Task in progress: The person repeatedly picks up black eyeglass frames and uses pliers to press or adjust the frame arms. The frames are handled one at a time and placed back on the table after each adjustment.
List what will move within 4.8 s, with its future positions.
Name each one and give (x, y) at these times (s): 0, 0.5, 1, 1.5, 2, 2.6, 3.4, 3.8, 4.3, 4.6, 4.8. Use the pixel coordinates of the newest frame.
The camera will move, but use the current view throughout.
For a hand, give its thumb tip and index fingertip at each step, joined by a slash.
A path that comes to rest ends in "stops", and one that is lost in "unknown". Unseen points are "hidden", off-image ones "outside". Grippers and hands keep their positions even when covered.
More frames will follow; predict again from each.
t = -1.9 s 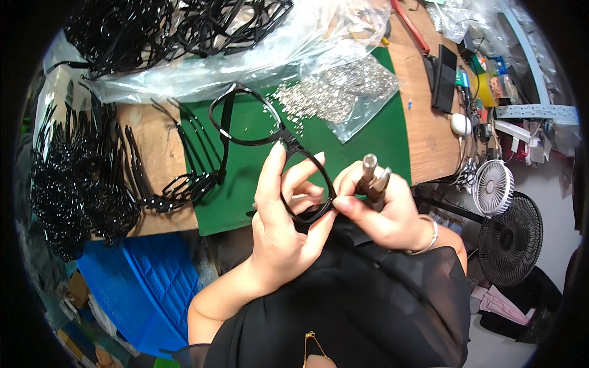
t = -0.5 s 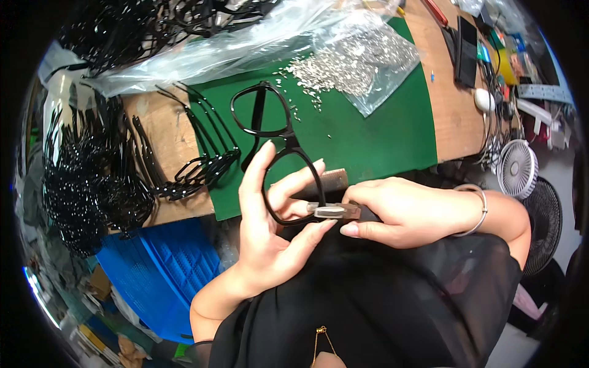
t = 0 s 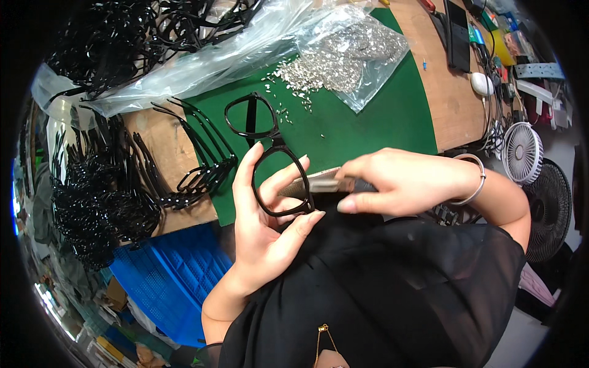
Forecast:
metal pliers: (342, 185) (321, 136) (319, 132) (339, 149) (328, 139) (351, 168) (329, 215) (322, 182) (308, 157) (302, 111) (295, 108)
black eyeglass frame: (275, 141) (273, 175) (290, 238) (308, 203) (309, 208) (300, 225) (290, 239) (274, 211) (204, 178) hidden hidden
stack of black eyeglass frames: (193, 181) (193, 181) (193, 181) (193, 181) (193, 181) (193, 181) (193, 181) (193, 181) (197, 173) (205, 188) (198, 195)
left hand: (319, 215)/(256, 145) (296, 247)/(239, 176) (276, 240)/(291, 244) (330, 220)/(303, 178) (331, 228)/(311, 183) (315, 253)/(303, 203) (308, 250)/(307, 228) (290, 226)/(283, 198) (214, 184)/(193, 165) (218, 191)/(210, 178) (222, 195)/(212, 181)
right hand: (347, 210)/(348, 191) (340, 140)/(332, 131) (334, 138)/(335, 129) (309, 178)/(317, 169) (309, 182)/(315, 174) (329, 211)/(323, 183) (330, 215)/(329, 198) (329, 185)/(319, 170) (317, 167)/(315, 158) (313, 124)/(315, 116) (309, 119)/(311, 112)

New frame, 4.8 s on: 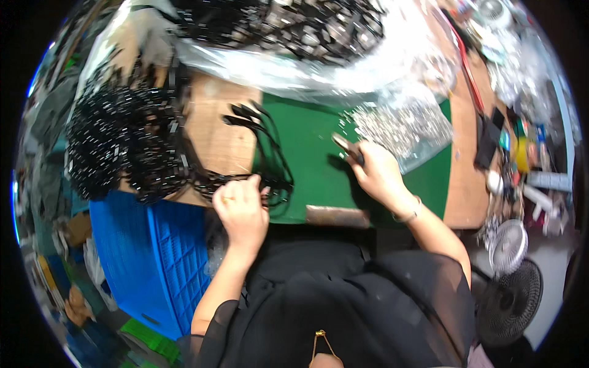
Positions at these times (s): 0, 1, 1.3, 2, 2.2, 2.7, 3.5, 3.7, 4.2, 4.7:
metal pliers: (351, 150) (387, 151) (391, 169) (377, 183) (371, 177) (374, 185) (370, 209) (374, 208) (368, 196) (363, 227)
stack of black eyeglass frames: (237, 184) (157, 93) hidden hidden hidden hidden hidden hidden hidden hidden
black eyeglass frame: hidden hidden hidden (318, 48) (352, 71) (253, 132) (317, 165) (323, 164) (325, 159) (318, 164)
left hand: (258, 195)/(258, 178) (155, 94)/(165, 79) (195, 167)/(180, 141) (293, 48)/(297, 43) (318, 58)/(321, 56) (264, 200)/(238, 145) (337, 228)/(305, 171) (343, 225)/(312, 171) (342, 227)/(311, 168) (336, 239)/(298, 165)
right hand: (357, 164)/(362, 159) (375, 164)/(381, 167) (370, 181)/(377, 182) (360, 194)/(365, 191) (357, 189)/(363, 188) (358, 196)/(363, 195) (344, 220)/(348, 214) (348, 217)/(353, 213) (345, 221)/(342, 211) (356, 245)/(356, 228)

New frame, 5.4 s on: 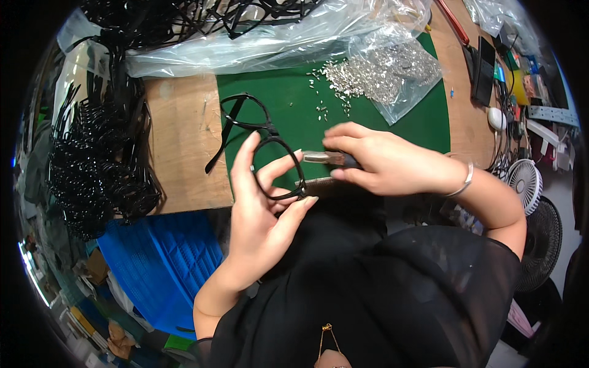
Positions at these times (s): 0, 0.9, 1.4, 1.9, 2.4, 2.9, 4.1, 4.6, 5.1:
metal pliers: (333, 159) (311, 104) (357, 153) (367, 164) (345, 215) (344, 180) (331, 115) (371, 122) (390, 166)
black eyeglass frame: (271, 133) (288, 210) (315, 197) (310, 221) (305, 236) (277, 195) (211, 165) stops
black eyeglass frame: hidden hidden hidden hidden hidden hidden (240, 15) (287, 118) (308, 121)
left hand: (309, 198)/(254, 137) (294, 212)/(295, 204) (342, 214)/(319, 176) (327, 243)/(317, 198) (322, 253)/(322, 226) (279, 209)/(286, 186) (145, 24)/outside (330, 209)/(230, 122) (353, 195)/(294, 124)
right hand: (340, 174)/(332, 148) (326, 117)/(331, 109) (324, 170)/(328, 163) (341, 197)/(339, 180) (356, 216)/(345, 200) (348, 191)/(350, 173) (340, 127)/(343, 118) (359, 138)/(364, 132) (358, 187)/(363, 180)

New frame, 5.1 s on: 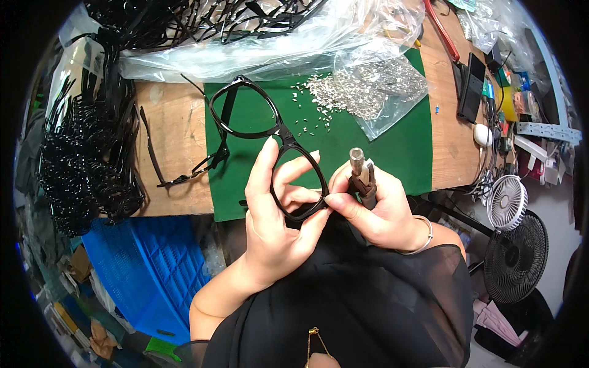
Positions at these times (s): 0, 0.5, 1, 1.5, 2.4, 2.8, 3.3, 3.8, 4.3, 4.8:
metal pliers: (363, 181) (351, 170) (348, 180) (327, 222) (322, 149) (302, 129) (338, 173) (332, 160) (329, 164) (343, 176)
black eyeglass frame: (283, 136) (301, 134) (288, 139) (289, 149) (263, 184) (270, 235) (295, 215) (289, 226) (290, 227) (288, 236)
left hand: (327, 209)/(268, 140) (333, 214)/(281, 134) (327, 222)/(272, 138) (315, 233)/(259, 146) (290, 261)/(235, 181) (267, 277)/(258, 223) (316, 232)/(294, 191) (319, 244)/(302, 198) (319, 244)/(303, 201) (311, 257)/(298, 209)
right hand: (329, 201)/(336, 195) (329, 205)/(327, 199) (328, 216)/(316, 196) (333, 242)/(344, 225) (329, 162)/(330, 136) (314, 141)/(319, 133) (305, 192)/(313, 186) (305, 197)/(309, 191) (307, 197)/(309, 190) (314, 212)/(309, 190)

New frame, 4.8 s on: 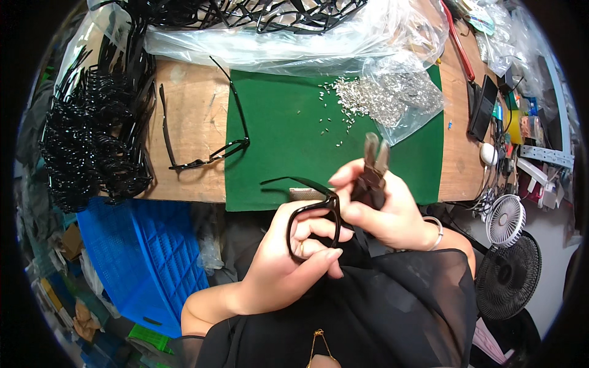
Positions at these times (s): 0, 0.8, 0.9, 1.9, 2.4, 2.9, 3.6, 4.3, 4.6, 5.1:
metal pliers: (372, 175) (339, 225) (337, 224) (339, 176) (359, 143) (332, 134) (406, 177) (362, 221) (357, 222) (348, 161)
black eyeglass frame: (322, 226) (303, 240) (300, 239) (222, 154) stops
black eyeglass frame: hidden hidden hidden (290, 17) (257, 23) (273, 169) (343, 122) (333, 141) (339, 146) (303, 177)
left hand: (331, 253)/(322, 203) (308, 249)/(318, 231) (307, 248)/(318, 231) (280, 28)/(276, 19) (137, 70)/(207, 45) (289, 261)/(240, 183) (363, 199)/(337, 125) (351, 228)/(309, 135) (349, 234)/(316, 140) (310, 273)/(270, 166)
right hand: (341, 207)/(336, 185) (339, 221)/(344, 208) (339, 222)/(343, 207) (352, 185)/(346, 154) (363, 159)/(365, 149) (342, 149)/(348, 142) (376, 189)/(377, 181) (361, 242)/(364, 230) (361, 239)/(369, 222) (353, 175)/(357, 167)

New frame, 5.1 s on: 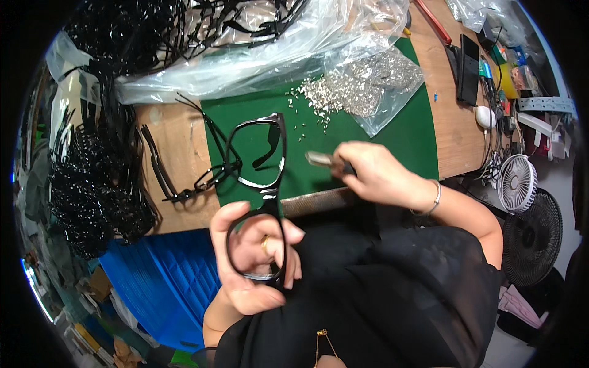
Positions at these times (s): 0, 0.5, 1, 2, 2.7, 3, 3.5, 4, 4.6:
metal pliers: (331, 162) (318, 151) (366, 165) (337, 231) (509, 319) (529, 297) (384, 161) (336, 157) (332, 163)
black eyeglass frame: (271, 198) (296, 250) (326, 217) (300, 254) (207, 189) hidden hidden hidden hidden
black eyeglass frame: hidden hidden hidden hidden hidden hidden hidden outside (200, 20)
left hand: (295, 286)/(238, 194) (286, 263)/(299, 260) (345, 236)/(321, 197) (312, 262)/(314, 239) (204, 190)/(197, 163) (247, 114)/(238, 73) (268, 30)/(258, 29) outside (127, 55)/(168, 36)
right hand: (339, 176)/(342, 167) (326, 162)/(329, 153) (332, 193)/(336, 181) (336, 227)/(341, 213) (484, 359)/outside (502, 338)/(465, 353) (357, 183)/(355, 176) (327, 179)/(329, 170) (346, 166)/(339, 142)

